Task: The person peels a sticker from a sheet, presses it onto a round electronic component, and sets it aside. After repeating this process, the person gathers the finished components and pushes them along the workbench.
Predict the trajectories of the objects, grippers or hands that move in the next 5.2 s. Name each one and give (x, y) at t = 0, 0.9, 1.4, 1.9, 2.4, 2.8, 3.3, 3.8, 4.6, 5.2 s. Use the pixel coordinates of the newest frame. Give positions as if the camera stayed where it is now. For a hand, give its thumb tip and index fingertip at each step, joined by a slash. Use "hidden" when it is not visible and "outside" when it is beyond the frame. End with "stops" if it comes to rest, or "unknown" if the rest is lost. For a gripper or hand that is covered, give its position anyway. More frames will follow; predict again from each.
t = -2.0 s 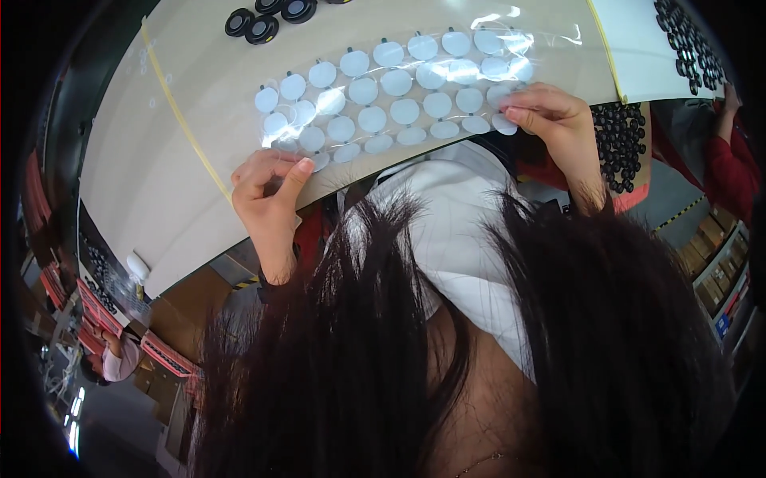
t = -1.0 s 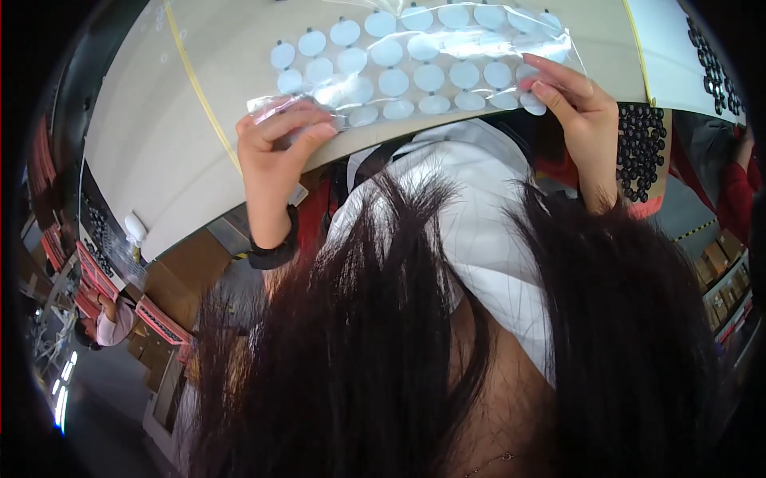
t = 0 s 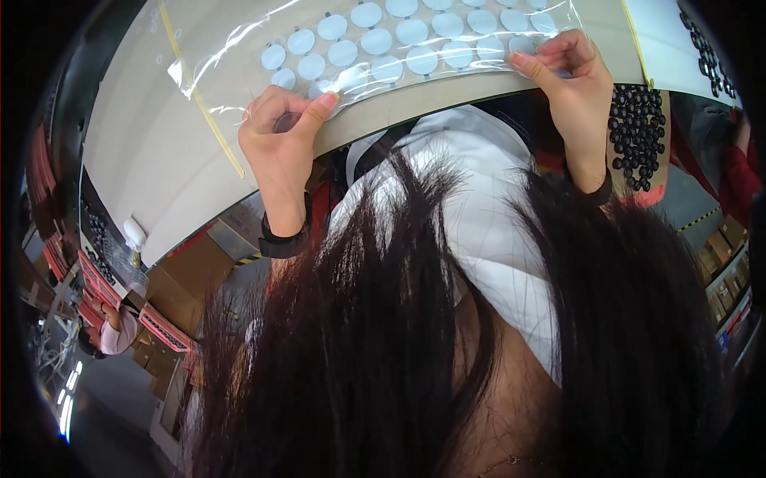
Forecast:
clear sheet of round stickers: (409, 36) (410, 44) (410, 40) (418, 34) (424, 35) (421, 30) (423, 30) (419, 29) stops
left hand: (329, 98)/(311, 114) (316, 111)/(307, 111) (305, 87)/(288, 75) (440, 137)/(427, 73) (436, 139)/(437, 70) (423, 124)/(431, 69) (413, 124)/(427, 70) (396, 130)/(404, 74) unknown
right hand: (515, 56)/(538, 55) (517, 46)/(540, 46) (519, 44)/(540, 47) (518, 44)/(541, 46) (546, 74)/(544, 44) (466, 132)/(434, 91) (458, 122)/(428, 69) (517, 92)/(503, 44) (559, 82)/(551, 42) (564, 78)/(565, 41)

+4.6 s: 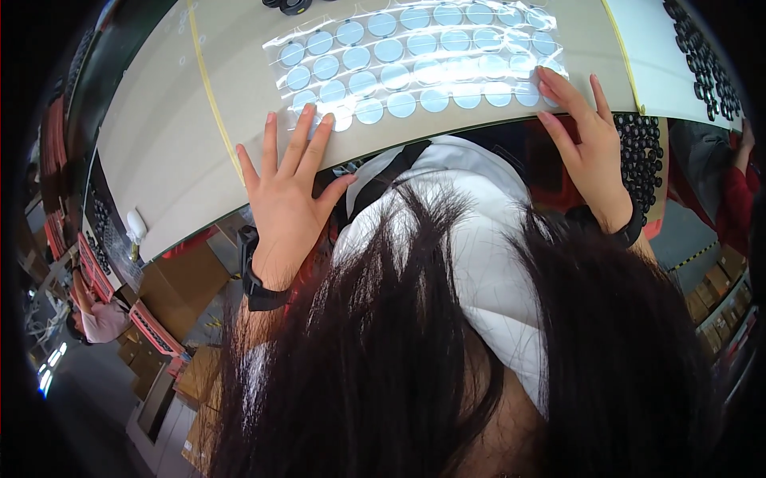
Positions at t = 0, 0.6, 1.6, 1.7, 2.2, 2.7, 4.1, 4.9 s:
clear sheet of round stickers: (421, 60) (421, 56) (429, 143) (431, 147) (447, 48) (440, 8) stops
right hand: (551, 114)/(543, 74) (556, 109)/(556, 72) (648, 105)/(668, 76) (664, 110)/(684, 82) outside (422, 17)/(413, 7) (448, 8)/(440, 6) outside

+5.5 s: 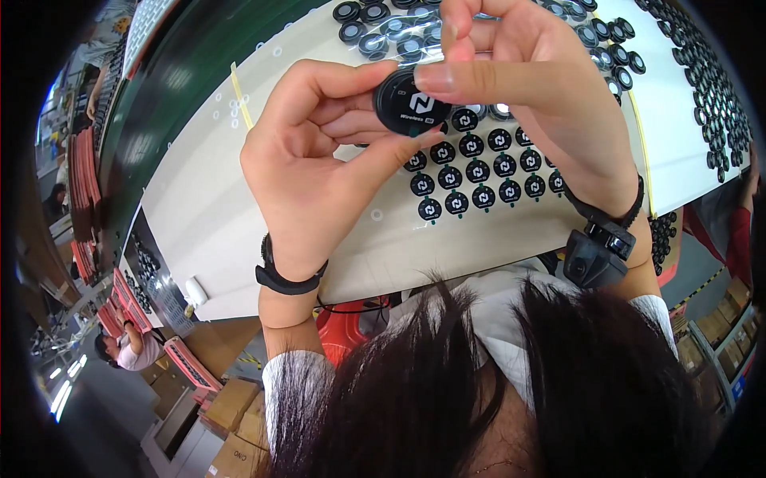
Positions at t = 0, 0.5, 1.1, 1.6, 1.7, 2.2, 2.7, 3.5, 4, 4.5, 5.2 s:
round black component: (407, 102) (413, 84) (392, 79) (341, 51) (258, 33) (223, 63) stops
round black component: (342, 116) (342, 116) (342, 116) (342, 116) (342, 116) hidden hidden (345, 98) (383, 116) (381, 103) (364, 91)
round black logo sticker: (418, 102) (407, 90) (382, 82) (330, 52) (255, 33) hidden hidden hidden hidden hidden hidden
round black logo sticker: hidden hidden hidden (442, 127) (442, 127) (436, 127) (433, 137) (450, 91) (414, 123) (401, 109) (395, 97)
left hand: (414, 137)/(379, 74) (416, 122)/(368, 66) (400, 105)/(339, 57) (333, 71)/(333, 32) (259, 46)/(255, 22) (367, 104)/(420, 80) (361, 109)/(402, 80) (341, 120)/(344, 74) (389, 143)/(357, 82) (387, 126)/(354, 75) (393, 117)/(342, 65)
right hand: (434, 70)/(450, 39) (431, 49)/(473, 32) (409, 74)/(453, 40) (448, 59)/(467, 28) (442, 92)/(440, 76) (439, 117)/(437, 107) (435, 132)/(440, 120) (451, 74)/(467, 52) (417, 79)/(429, 50) (408, 79)/(453, 68) (398, 85)/(449, 80)

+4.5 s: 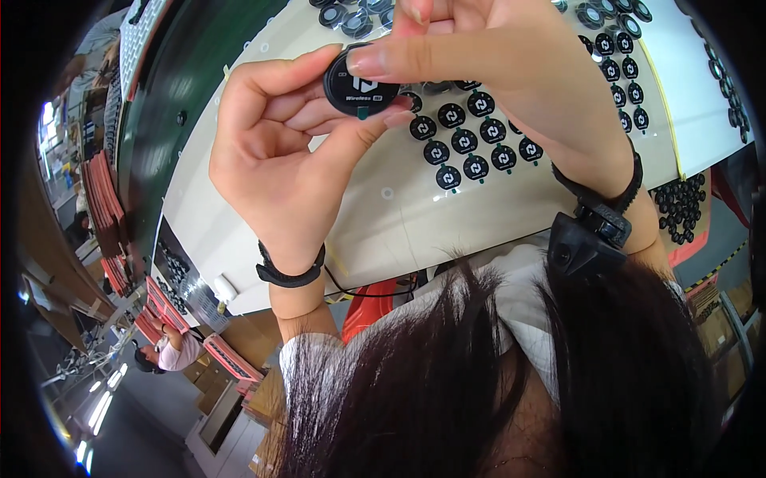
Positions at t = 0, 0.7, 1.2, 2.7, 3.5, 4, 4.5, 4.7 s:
round black component: (360, 80) (346, 70) (379, 66) (171, 140) stops
round black component: (367, 112) (367, 112) (367, 112) (367, 112) (352, 100) (377, 110) (376, 112) (369, 112)
round black logo sticker: (364, 82) (358, 71) (393, 63) hidden hidden hidden hidden hidden
round black logo sticker: hidden hidden hidden (409, 59) (397, 54) (384, 108) (383, 111) (375, 105)
left hand: (371, 102)/(324, 57) (376, 92)/(312, 49) (384, 93)/(353, 37) (360, 72)/(358, 60) (375, 126)/(354, 68) (382, 126)/(338, 65) (389, 126)/(340, 62) (379, 125)/(333, 60)
right hand: (366, 49)/(419, 27) (363, 58)/(419, 42) (414, 42)/outside (412, 55)/(418, 39) (420, 51)/outside (396, 63)/(409, 24) (415, 112)/(435, 48) (386, 64)/(416, 29)

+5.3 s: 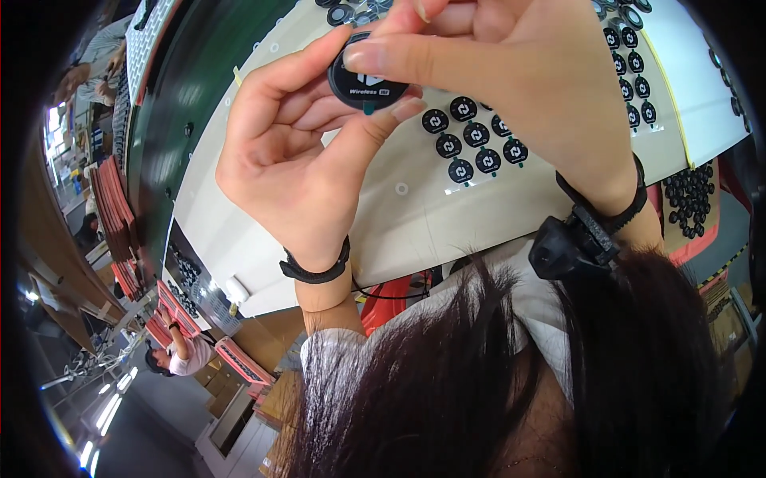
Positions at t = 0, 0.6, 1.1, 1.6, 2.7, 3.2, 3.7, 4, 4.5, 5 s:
round black component: (367, 74) (311, 40) (281, 51) (165, 150) stops
round black component: hidden outside outside outside outside outside (404, 28) (397, 33) (396, 23) (402, 28)
round black logo sticker: (369, 76) (310, 41) hidden hidden hidden hidden hidden hidden hidden hidden
round black logo sticker: hidden hidden hidden hidden (508, 52) (496, 39) (431, 35) (410, 33) (412, 36) (415, 42)
left hand: (388, 100)/(332, 34) (317, 64)/(310, 15) (282, 56)/(281, 40) (304, 32)/(313, 3) (326, 10)/outside (318, 0)/outside (426, 60)/outside (432, 72)/(384, 11) (435, 68)/(385, 6) (418, 77)/(383, 17)
right hand: (373, 46)/(384, 11) outside (495, 40)/(488, 20) (485, 59)/(482, 44) (490, 50)/(488, 27) (503, 42)/(508, 16) (458, 7)/outside (442, 6)/outside (420, 0)/outside (431, 42)/outside

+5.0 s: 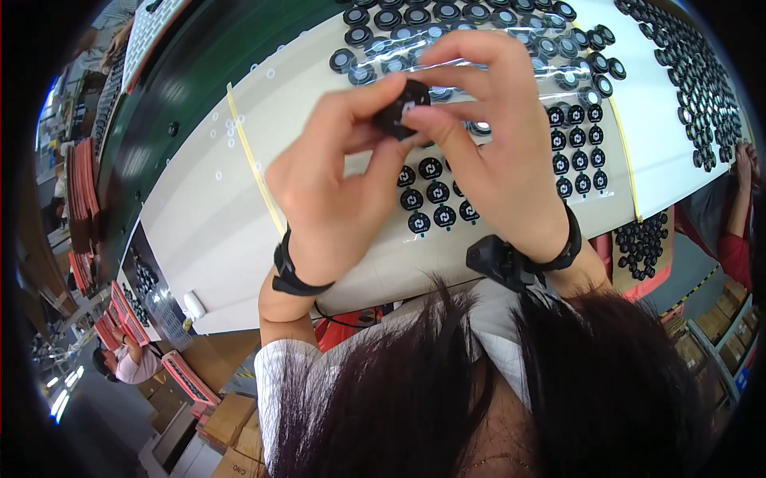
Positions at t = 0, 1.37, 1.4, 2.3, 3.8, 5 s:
round black component: (403, 109) (208, 79) (208, 79) (208, 79) (208, 79) hidden
round black component: (355, 119) (355, 119) (355, 119) (394, 127) (393, 90) (371, 76)
round black logo sticker: hidden (505, 136) (504, 140) (509, 135) (387, 72) (360, 74)
left hand: (401, 138)/(385, 81) (459, 135)/(478, 93) (454, 135)/(479, 93) (397, 106)/(403, 84) (398, 99)/(396, 61) (399, 109)/(347, 31)
right hand: (419, 111)/(430, 59) (509, 150)/(513, 134) (509, 145)/(514, 129) (515, 128)/(510, 112) (400, 58)/(441, 24) (389, 44)/outside

